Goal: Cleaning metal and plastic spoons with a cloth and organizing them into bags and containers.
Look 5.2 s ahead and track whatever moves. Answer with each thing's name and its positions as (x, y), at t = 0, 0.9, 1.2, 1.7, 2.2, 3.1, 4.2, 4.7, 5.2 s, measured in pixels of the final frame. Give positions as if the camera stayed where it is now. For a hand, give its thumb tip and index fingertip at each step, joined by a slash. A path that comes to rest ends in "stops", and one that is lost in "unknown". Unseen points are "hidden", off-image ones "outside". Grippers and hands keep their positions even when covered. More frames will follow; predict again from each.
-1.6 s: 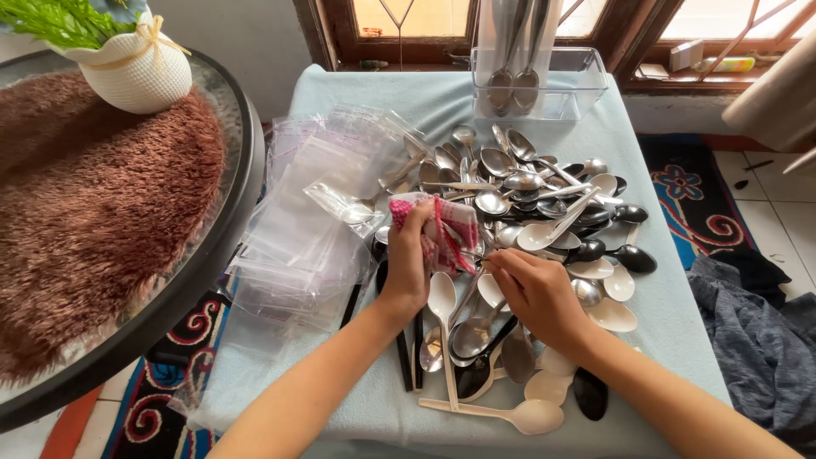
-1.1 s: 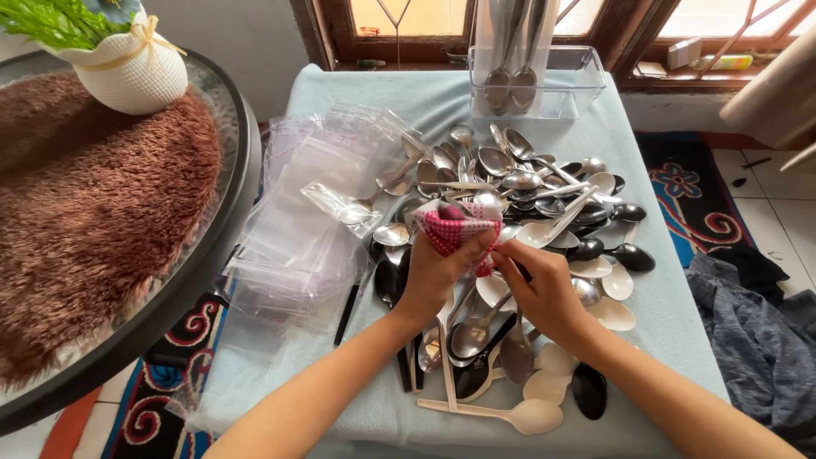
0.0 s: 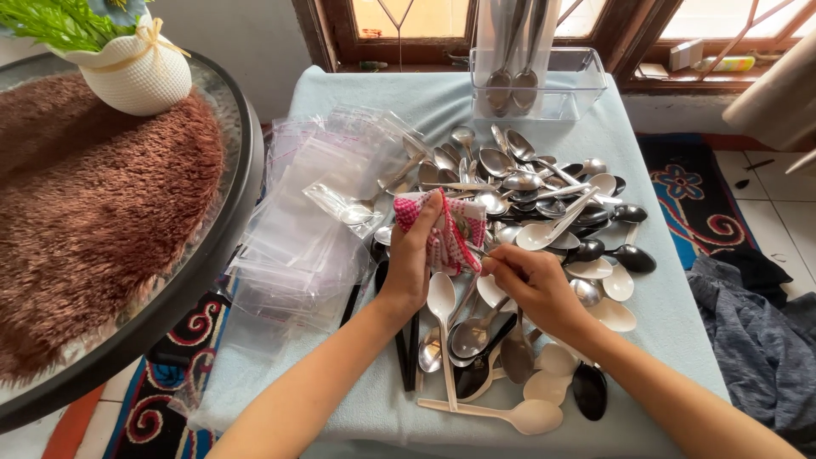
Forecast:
pink and white checkered cloth: (446, 229) (447, 226) (462, 234) (456, 224) (445, 217) (434, 210) (451, 223) (459, 224) (435, 204)
metal spoon: (479, 251) (483, 246) (489, 240) (487, 238) (494, 227) (488, 235) (482, 249) stops
left hand: (443, 195)/(446, 208) (441, 191)/(446, 202) (498, 238)/(486, 232) (471, 212)/(463, 216) (442, 182)/(452, 204) (459, 203)/(448, 203) (490, 225)/(473, 213) (495, 234)/(480, 224) (458, 206)/(446, 198)
right hand: (488, 264)/(485, 278) (492, 259)/(482, 273) (500, 250)/(487, 263) (498, 253)/(486, 263) (506, 242)/(491, 249) (499, 247)/(489, 273) (486, 259)/(477, 286) stops

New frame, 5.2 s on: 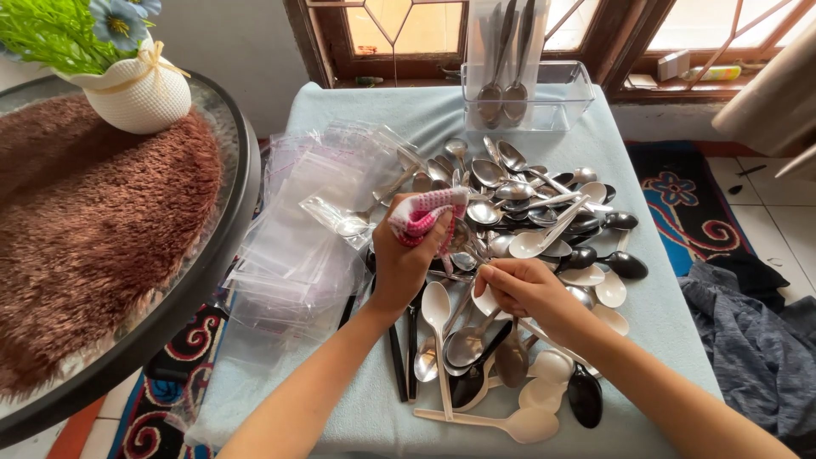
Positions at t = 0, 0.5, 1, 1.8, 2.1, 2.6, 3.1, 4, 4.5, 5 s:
pink and white checkered cloth: (427, 215) (434, 217) (437, 221) (435, 221) (453, 235) (448, 228) (437, 219) (439, 224) (444, 233) (477, 263)
metal spoon: (478, 255) (479, 252) (481, 254) (479, 248) (479, 253) (481, 253) (479, 252) (474, 238) (448, 223) (489, 229)
left hand: (450, 217)/(438, 209) (450, 212)/(436, 205) (458, 222)/(446, 212) (451, 215)/(439, 204) (483, 243)/(472, 235) (473, 222)/(467, 207) (453, 218)/(441, 207) (460, 210)/(453, 210) (460, 211)/(454, 213) (508, 273)/(497, 259)
right hand: (482, 270)/(476, 296) (483, 266)/(478, 292) (484, 264)/(478, 290) (489, 260)/(479, 286) (486, 262)/(477, 289) (486, 261)/(478, 288) (486, 263)/(479, 289) (496, 254)/(484, 274) (476, 286)/(467, 277) (510, 253)/(484, 222)

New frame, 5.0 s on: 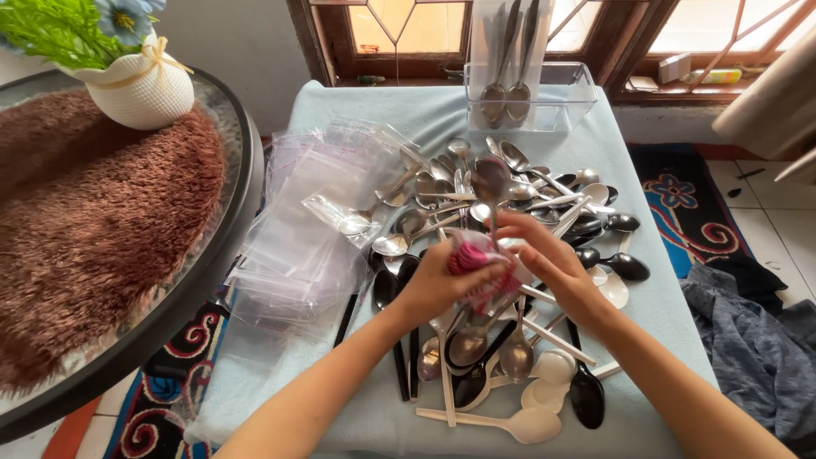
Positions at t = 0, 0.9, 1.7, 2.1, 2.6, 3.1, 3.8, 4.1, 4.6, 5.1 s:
pink and white checkered cloth: (481, 264) (459, 233) (454, 232) (445, 234) (452, 234) (447, 232) (450, 236) (453, 241) (461, 235) (446, 230)
metal spoon: (493, 229) (509, 219) (490, 248) (479, 257) (486, 249) (481, 250) (485, 247) (485, 245) (496, 244) (492, 240)
left hand: (512, 274)/(501, 259) (425, 199)/(468, 212) (499, 243)/(483, 222) (438, 214)/(442, 223) (483, 234)/(475, 230) (477, 222)/(470, 225) (484, 236)/(470, 235) (490, 240)/(475, 234) (486, 255)/(481, 222) (464, 222)/(459, 218)
right hand: (515, 254)/(488, 222) (525, 233)/(513, 231) (507, 261)/(494, 255) (498, 265)/(481, 265) (503, 262)/(492, 254) (499, 266)/(486, 265) (499, 263)/(488, 273) (500, 261)/(486, 269) (509, 257)/(495, 265) (506, 256)/(492, 264)

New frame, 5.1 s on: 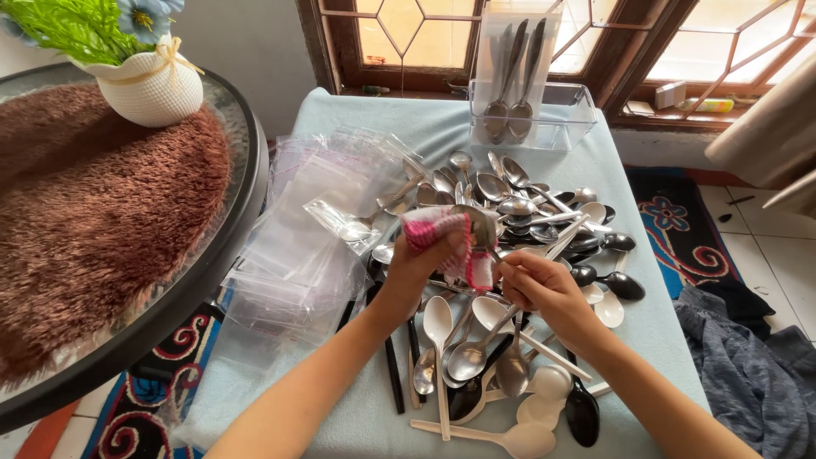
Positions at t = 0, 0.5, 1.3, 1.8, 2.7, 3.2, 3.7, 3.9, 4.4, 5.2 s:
pink and white checkered cloth: (450, 241) (463, 245) (452, 235) (440, 228) (458, 243) (439, 227) (437, 226) (455, 241) (440, 228) (461, 250)
metal spoon: (493, 254) (495, 261) (512, 231) (483, 260) (484, 267) (480, 263) (479, 265) (483, 269) (479, 263) (481, 270)
left hand: (468, 234)/(463, 230) (481, 255)/(475, 248) (464, 230)/(464, 227) (461, 230)/(447, 220) (497, 261)/(472, 234) (467, 238)/(448, 220) (461, 234)/(443, 216) (496, 263)/(478, 233) (466, 236)/(450, 218) (493, 255)/(485, 245)
right hand: (507, 270)/(493, 277) (505, 272)/(490, 281) (526, 253)/(510, 248) (498, 276)/(487, 278) (493, 280)/(484, 286) (492, 283)/(486, 291) (491, 286)/(483, 294) stops

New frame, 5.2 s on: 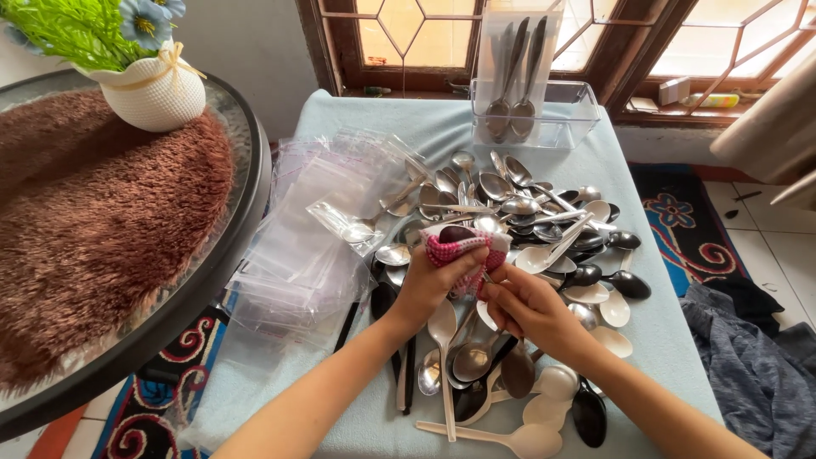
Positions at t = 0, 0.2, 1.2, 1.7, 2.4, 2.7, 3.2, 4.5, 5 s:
pink and white checkered cloth: (464, 251) (453, 242) (462, 254) (457, 247) (430, 225) (456, 243) (480, 267) (461, 253) (476, 259)
metal spoon: (485, 270) (483, 266) (492, 265) (495, 261) (468, 249) (464, 241) (481, 247) (512, 238) (505, 261)
left hand: (496, 256)/(488, 245) (477, 233)/(466, 231) (469, 251)/(463, 240) (478, 245)/(472, 236) (450, 217)/(447, 222) (490, 239)/(477, 236) (513, 288)/(500, 276) (461, 228)/(487, 224) (498, 279)/(473, 238)
right hand: (494, 289)/(484, 296) (500, 284)/(489, 288) (505, 280)/(496, 282) (521, 271)/(506, 275) (496, 282)/(486, 297) (487, 292)/(482, 296) (519, 276)/(523, 234) (532, 256)/(521, 258) (512, 272)/(502, 272)

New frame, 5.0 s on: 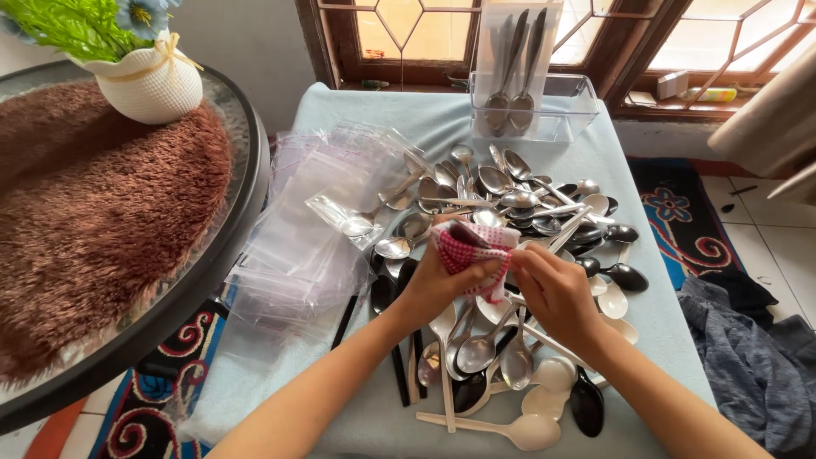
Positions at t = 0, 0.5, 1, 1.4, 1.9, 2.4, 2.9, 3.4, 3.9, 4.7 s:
pink and white checkered cloth: (476, 252) (455, 242) (467, 250) (460, 250) (460, 250) (465, 252) (458, 247) (447, 248) (467, 256) (458, 252)
metal spoon: (505, 254) (489, 263) (494, 265) (495, 264) (494, 266) (497, 260) (491, 268) (482, 271) (491, 264) (490, 264)
left hand: (498, 272)/(473, 231) (471, 220)/(467, 234) (476, 242)/(473, 245) (456, 223)/(470, 238) (461, 223)/(468, 240) (511, 267)/(471, 245) (498, 244)/(476, 249) (446, 217)/(447, 239) (493, 253)/(468, 255) (476, 239)/(460, 247)
right hand: (511, 265)/(502, 265) (502, 269)/(496, 270) (509, 270)/(491, 267) (511, 270)/(493, 266) (503, 271)/(494, 268) (502, 268)/(494, 269) (499, 273)/(493, 275) (494, 277)/(488, 281) (500, 272)/(495, 277) (500, 274)/(491, 280)

